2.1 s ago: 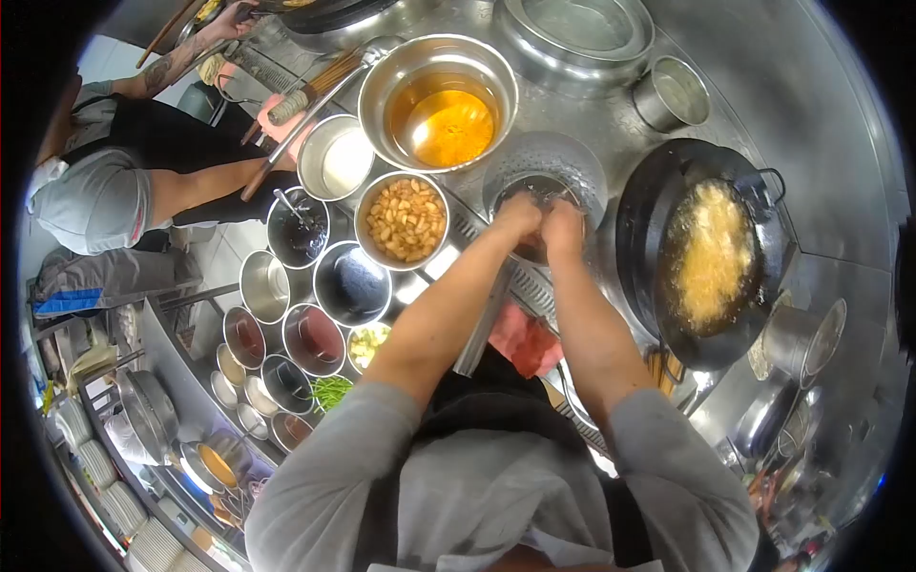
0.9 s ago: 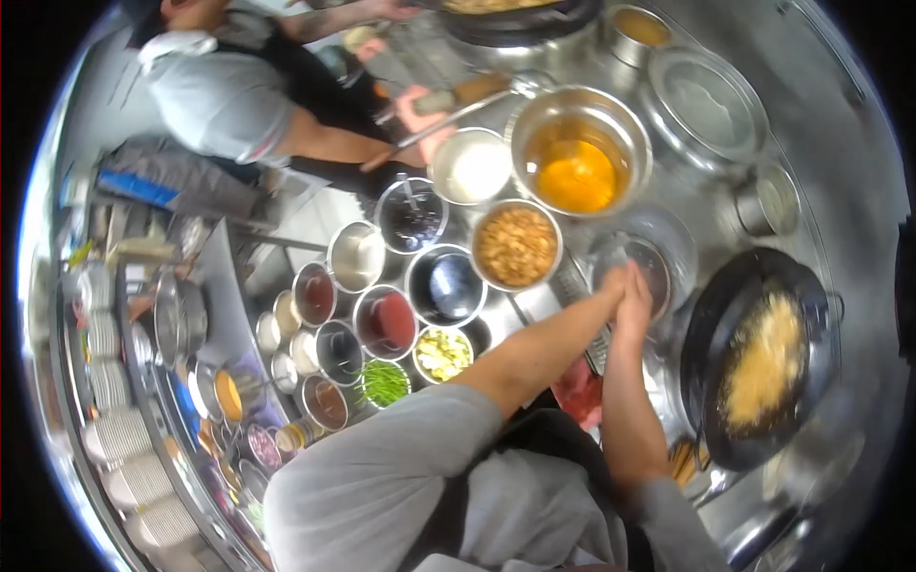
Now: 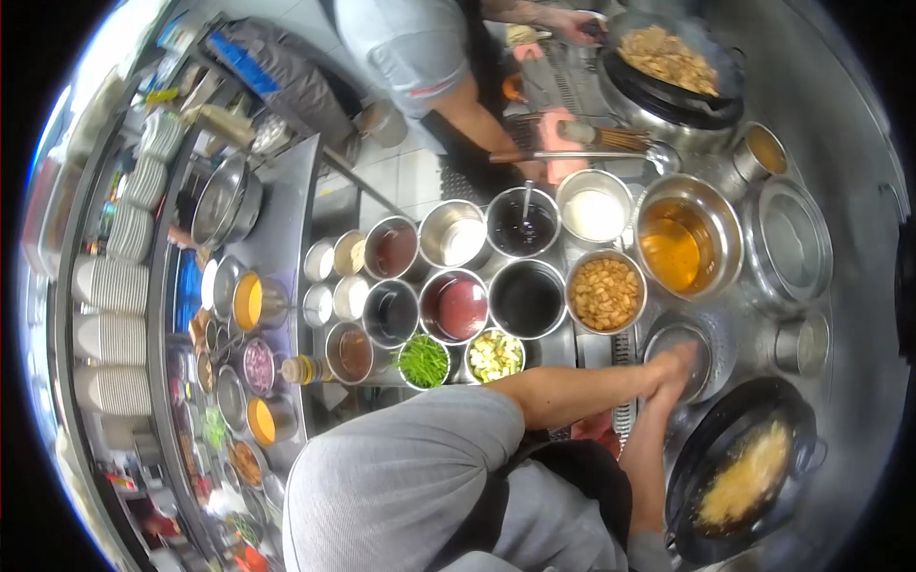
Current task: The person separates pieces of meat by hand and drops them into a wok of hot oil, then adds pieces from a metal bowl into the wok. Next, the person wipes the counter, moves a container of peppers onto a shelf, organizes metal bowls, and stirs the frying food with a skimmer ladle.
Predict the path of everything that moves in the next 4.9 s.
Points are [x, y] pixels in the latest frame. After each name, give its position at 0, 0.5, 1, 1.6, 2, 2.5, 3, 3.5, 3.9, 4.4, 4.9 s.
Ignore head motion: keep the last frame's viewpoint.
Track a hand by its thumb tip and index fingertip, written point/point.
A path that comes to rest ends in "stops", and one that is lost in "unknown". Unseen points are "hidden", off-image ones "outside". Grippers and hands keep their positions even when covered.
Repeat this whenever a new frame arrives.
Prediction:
empty steel mixing bowl: [678, 357] [678, 357] [678, 357] [678, 357] [678, 357] [689, 357] [783, 309] [807, 231] [801, 252] [802, 298] [672, 423]
left hand: [688, 350]/[696, 342] [687, 350]/[684, 346] [687, 363]/[687, 368] [684, 358]/[692, 366] [675, 352]/[669, 356] [668, 346]/[670, 322] [773, 279]/[786, 266] [793, 218]/[790, 210] [789, 237]/[785, 233] [783, 278]/[790, 268] [627, 409]/[628, 402]
right hand: [681, 365]/[686, 347] [681, 350]/[672, 344] [694, 347]/[684, 344] [659, 361]/[670, 349] [651, 414]/[656, 402] [620, 507]/[626, 500] [622, 517]/[626, 513] [618, 539]/[621, 537] [609, 540]/[611, 539] [624, 543]/[624, 539] [587, 564]/[598, 553]

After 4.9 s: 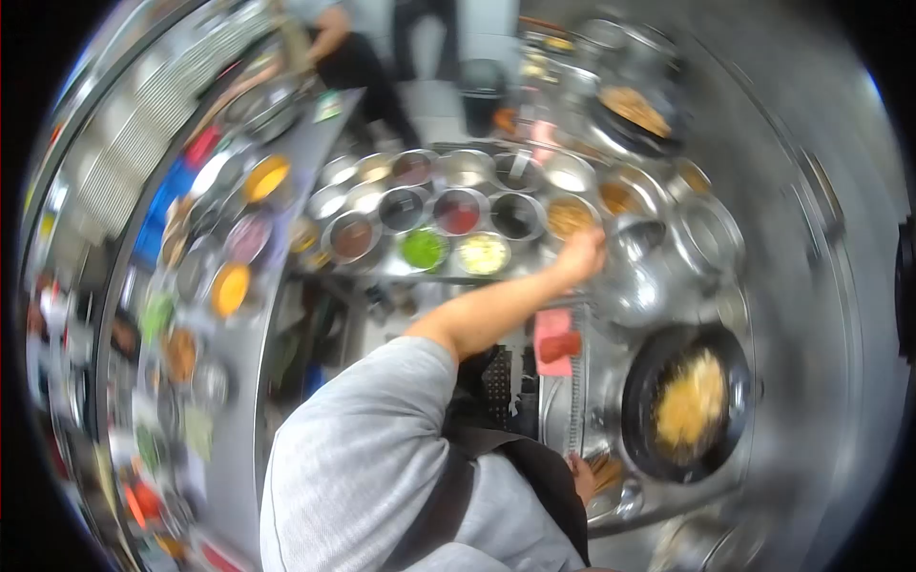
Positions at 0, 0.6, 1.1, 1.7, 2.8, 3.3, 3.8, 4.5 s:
empty steel mixing bowl: [631, 246] [352, 380] [213, 431] [186, 479] [186, 479] [186, 479] hidden hidden
left hand: [599, 245]/[599, 241] [329, 391]/[326, 390] [204, 465]/[205, 463] [190, 429]/[184, 424] [223, 440]/[218, 430] [225, 407]/[224, 398] [323, 407]/[326, 399] [491, 366]/[503, 359]
right hand: [565, 458]/[573, 450] [460, 396]/[465, 389] [414, 386]/[420, 379] [406, 415]/[415, 410] [417, 438]/[425, 438] [432, 438]/[439, 437] [479, 458]/[496, 457] [521, 435]/[522, 441]

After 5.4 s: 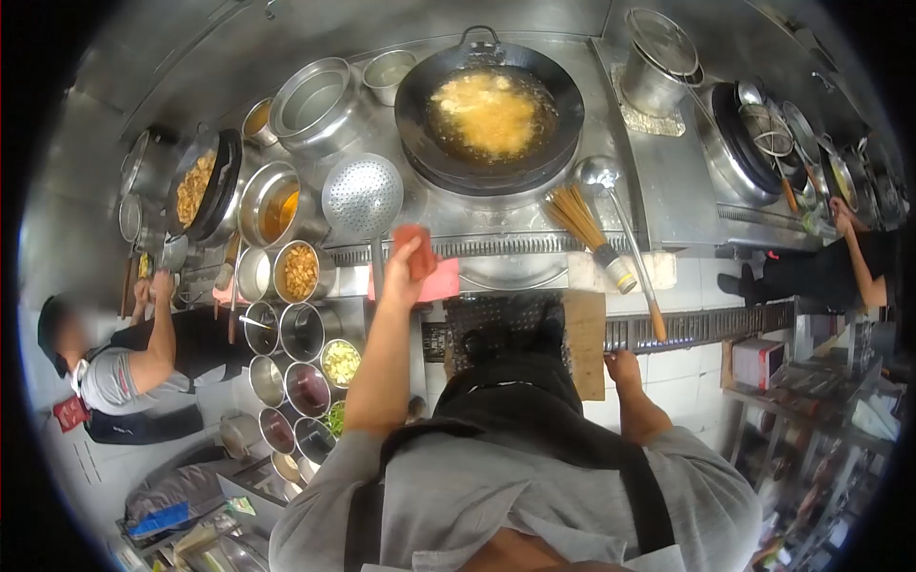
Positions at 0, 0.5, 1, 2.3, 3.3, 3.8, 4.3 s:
small red cloth: [415, 250] [473, 181] [446, 178] [479, 184] [490, 190] stops
left hand: [417, 239]/[420, 232] [476, 162]/[486, 172] [458, 176]/[454, 162] [480, 180]/[478, 171] [483, 186]/[485, 177] stops
right hand: [606, 353]/[611, 350] [647, 338]/[648, 338] [657, 352]/[654, 354] unknown

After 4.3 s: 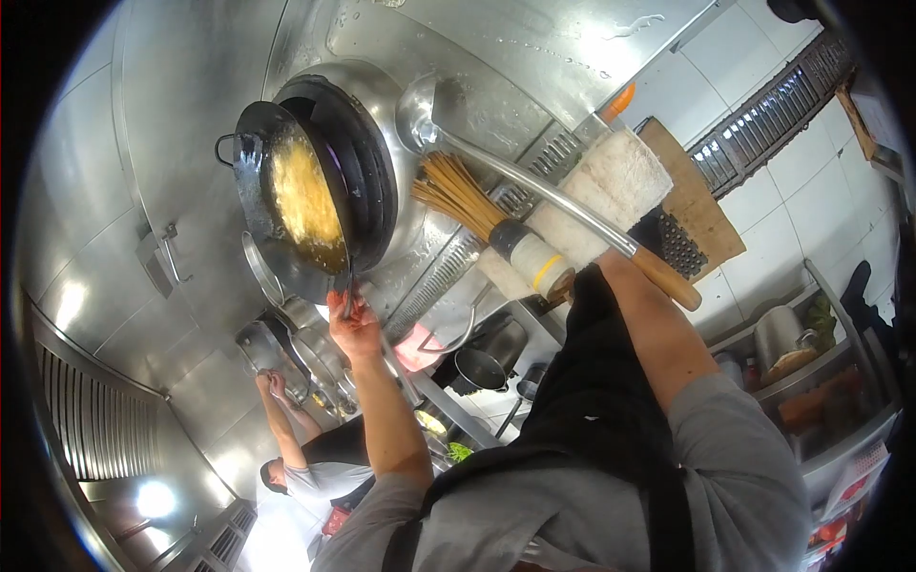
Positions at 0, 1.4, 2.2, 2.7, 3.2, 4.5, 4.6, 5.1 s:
black wok with frying meat: [295, 197] [301, 215] stops
small red cloth: [343, 303] [376, 357] hidden hidden hidden hidden hidden hidden
left hand: [339, 303]/[340, 284] [369, 342]/[371, 342] [389, 294]/[372, 267] [794, 485]/[832, 445] [795, 129]/[785, 112] unknown

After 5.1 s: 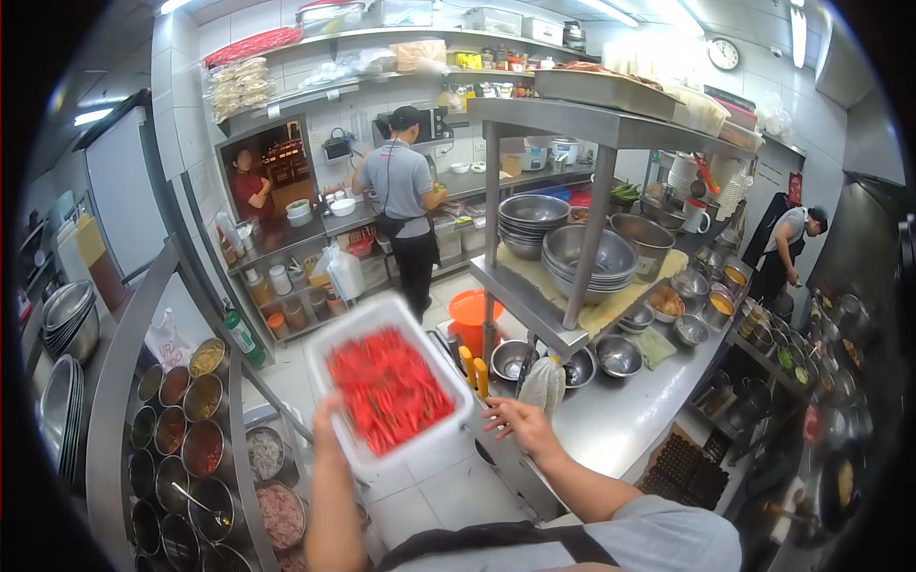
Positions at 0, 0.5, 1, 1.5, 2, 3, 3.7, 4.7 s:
white basket of red chilies: [388, 386] [495, 53] hidden hidden hidden hidden hidden hidden
steel bowl for chopped pepper scraps: [575, 368] [575, 368] [575, 368] [575, 368] [566, 371] [384, 421] [288, 381] [295, 387]
left hand: [336, 394]/[349, 378] [435, 4]/[436, 25] [474, 25]/[495, 36] [437, 500]/[437, 497] outside [383, 451]/[373, 441] [296, 385]/[296, 397] [296, 394]/[293, 404]
right hand: [501, 405]/[489, 405] [613, 480]/[607, 480] [677, 474]/[674, 478] [629, 451]/[627, 451] [580, 379]/[579, 384] [415, 405]/[419, 415] [427, 396]/[436, 398] [439, 405]/[445, 412]

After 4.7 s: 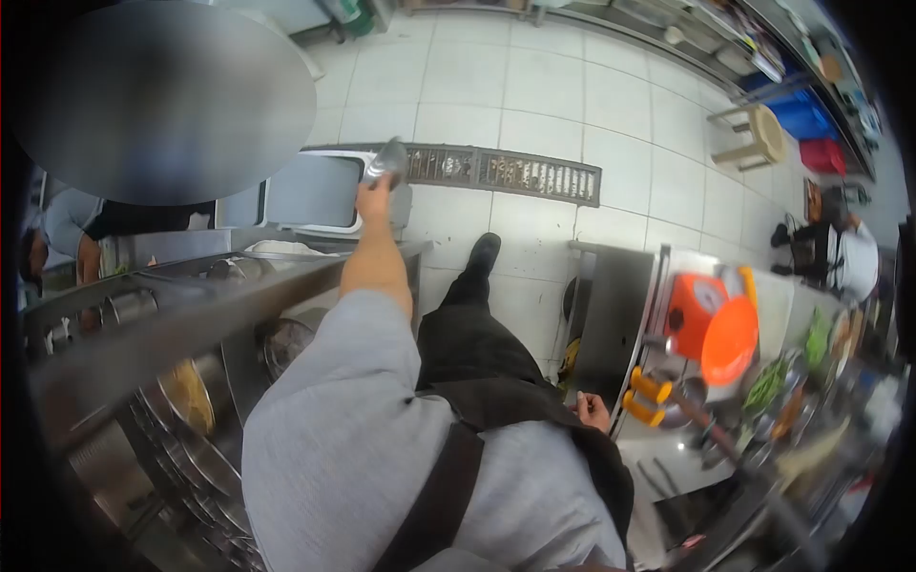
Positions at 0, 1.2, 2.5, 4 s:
steel bowl for chopped pepper scraps: [386, 164] [722, 459] [689, 487] [689, 487]
steel bowl with white batter residue: [755, 458] [755, 458] [755, 458] [706, 494]
left hand: [385, 175]/[375, 182] [702, 465]/[708, 455] [726, 493]/[729, 485] [683, 505]/[680, 502]
right hand: [583, 391]/[580, 396] [495, 526]/[489, 526] [557, 552]/[553, 552] [697, 500]/[696, 498]

